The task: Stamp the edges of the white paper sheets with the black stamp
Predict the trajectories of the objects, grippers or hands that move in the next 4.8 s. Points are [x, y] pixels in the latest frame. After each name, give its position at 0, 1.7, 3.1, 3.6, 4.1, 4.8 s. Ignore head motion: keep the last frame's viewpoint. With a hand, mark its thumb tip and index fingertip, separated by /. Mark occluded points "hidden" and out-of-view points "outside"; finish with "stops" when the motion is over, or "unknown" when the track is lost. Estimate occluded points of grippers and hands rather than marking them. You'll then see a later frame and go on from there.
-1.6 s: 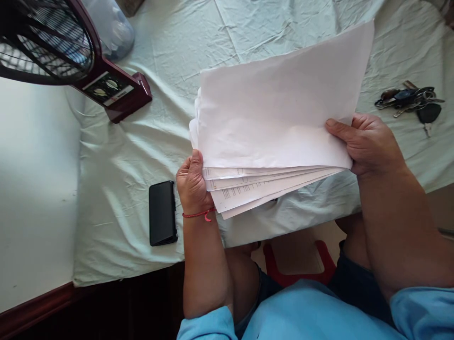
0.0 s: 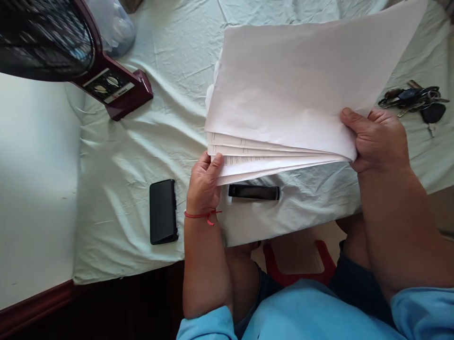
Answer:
stack of white paper sheets: [294, 94] [273, 108] [282, 132] [283, 80] [287, 93] [289, 87]
left hand: [224, 149]/[225, 150] [178, 140]/[196, 138] [217, 158]/[211, 162] [206, 141]/[214, 152] [213, 133]/[214, 161] [219, 145]/[218, 154]
right hand: [331, 109]/[342, 111] [318, 131]/[318, 123] [304, 144]/[319, 131] [330, 118]/[336, 112] [332, 112]/[335, 106] [334, 114]/[344, 107]

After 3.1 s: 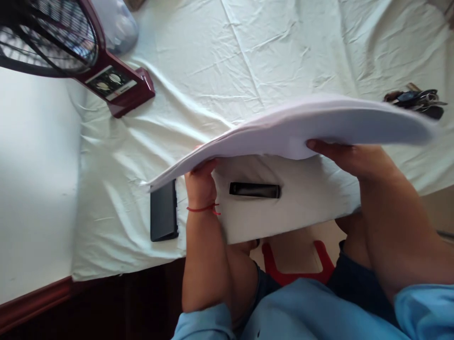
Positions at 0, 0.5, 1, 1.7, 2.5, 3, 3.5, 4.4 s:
stack of white paper sheets: [284, 132] [286, 80] [290, 93] [292, 87] [303, 101] hidden hidden [308, 117]
black stapler-like stamp: [255, 190] [255, 190] [255, 190] [255, 190] [255, 190] [255, 190] [240, 178] [214, 165]
left hand: [218, 157]/[213, 160] [209, 139]/[216, 150] [216, 131]/[216, 159] [222, 143]/[221, 152] [241, 154]/[238, 154] [228, 152]/[221, 146] [232, 185]/[250, 174] [215, 166]/[217, 156]
right hand: [305, 144]/[320, 131] [332, 119]/[337, 113] [333, 112]/[336, 106] [335, 114]/[344, 108] unknown

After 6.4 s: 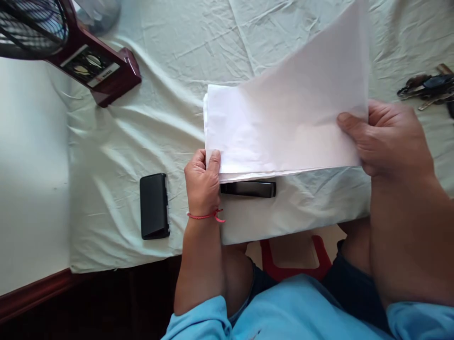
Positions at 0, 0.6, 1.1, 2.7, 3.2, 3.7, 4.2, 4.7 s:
stack of white paper sheets: [291, 118] [298, 96] [298, 93] [279, 71] [279, 102] [283, 111] [278, 78] [293, 120]
left hand: [224, 148]/[218, 156] [228, 145]/[214, 154] [217, 141]/[209, 159] [206, 148]/[190, 146] [192, 145]/[185, 149] [174, 147]/[175, 150] [212, 158]/[204, 150] [196, 149]/[194, 155]
right hand: [329, 112]/[334, 115] [341, 97]/[346, 94] [342, 97]/[346, 93] [340, 117]/[342, 97] [331, 136]/[333, 123] [329, 133]/[347, 102] [324, 132]/[336, 106] [316, 142]/[331, 121]

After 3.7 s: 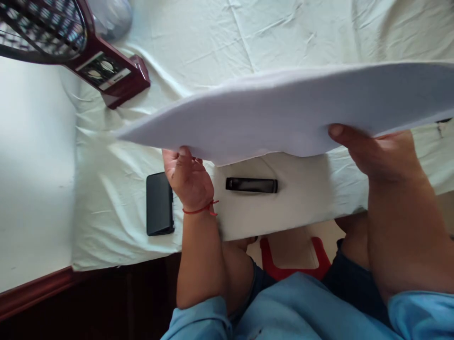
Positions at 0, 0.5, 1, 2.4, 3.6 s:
stack of white paper sheets: [284, 113] [279, 85] [293, 122] [284, 84] [285, 88]
left hand: [186, 144]/[185, 148] [216, 157]/[209, 150] [204, 148]/[201, 154] [216, 142]/[214, 149] unknown
right hand: [325, 133]/[341, 107] [321, 133]/[331, 110] [314, 141]/[327, 123] [336, 114]/[368, 86] [333, 117]/[358, 89]

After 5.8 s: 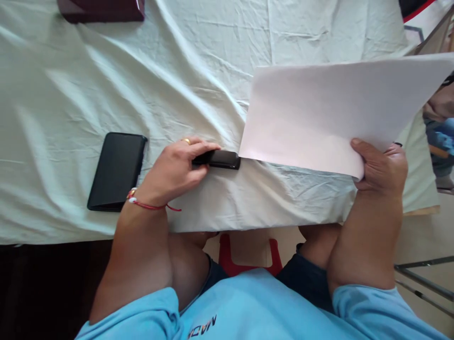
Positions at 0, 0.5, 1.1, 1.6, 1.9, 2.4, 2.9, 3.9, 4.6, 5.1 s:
stack of white paper sheets: [323, 115] [315, 131] [316, 125] [312, 115] [317, 105] [286, 130] [293, 114] [285, 118] [290, 105] [292, 105]
black stapler-like stamp: [216, 158] [212, 155] [219, 157] [229, 171] [232, 183] stops
left hand: [207, 167]/[224, 154] [203, 162]/[218, 148] [226, 155]/[228, 148] [240, 169]/[239, 169] [234, 150]/[233, 161] [228, 136]/[216, 154] [231, 132]/[214, 154] [222, 124]/[217, 132] [220, 122]/[214, 139] [216, 122]/[209, 142]
right hand: [350, 140]/[363, 139] [343, 146]/[353, 139] [343, 142]/[350, 136] [348, 133]/[356, 131] [356, 129]/[368, 129] [333, 139]/[339, 136] [342, 135]/[348, 136] [335, 137]/[338, 136] [344, 132]/[348, 133] [344, 132]/[347, 133]

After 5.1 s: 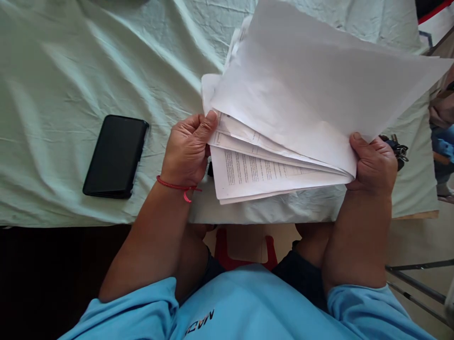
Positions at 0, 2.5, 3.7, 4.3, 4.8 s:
stack of white paper sheets: [302, 99] [296, 79] [308, 81] [305, 100] [280, 108]
left hand: [223, 110]/[213, 132] [212, 101]/[205, 114] [239, 111]/[235, 128] [245, 125]/[236, 135] [229, 122]/[223, 133]
right hand: [351, 131]/[353, 133] [338, 139]/[355, 128] [341, 135]/[355, 127] [343, 131]/[348, 131] [331, 134]/[333, 142]

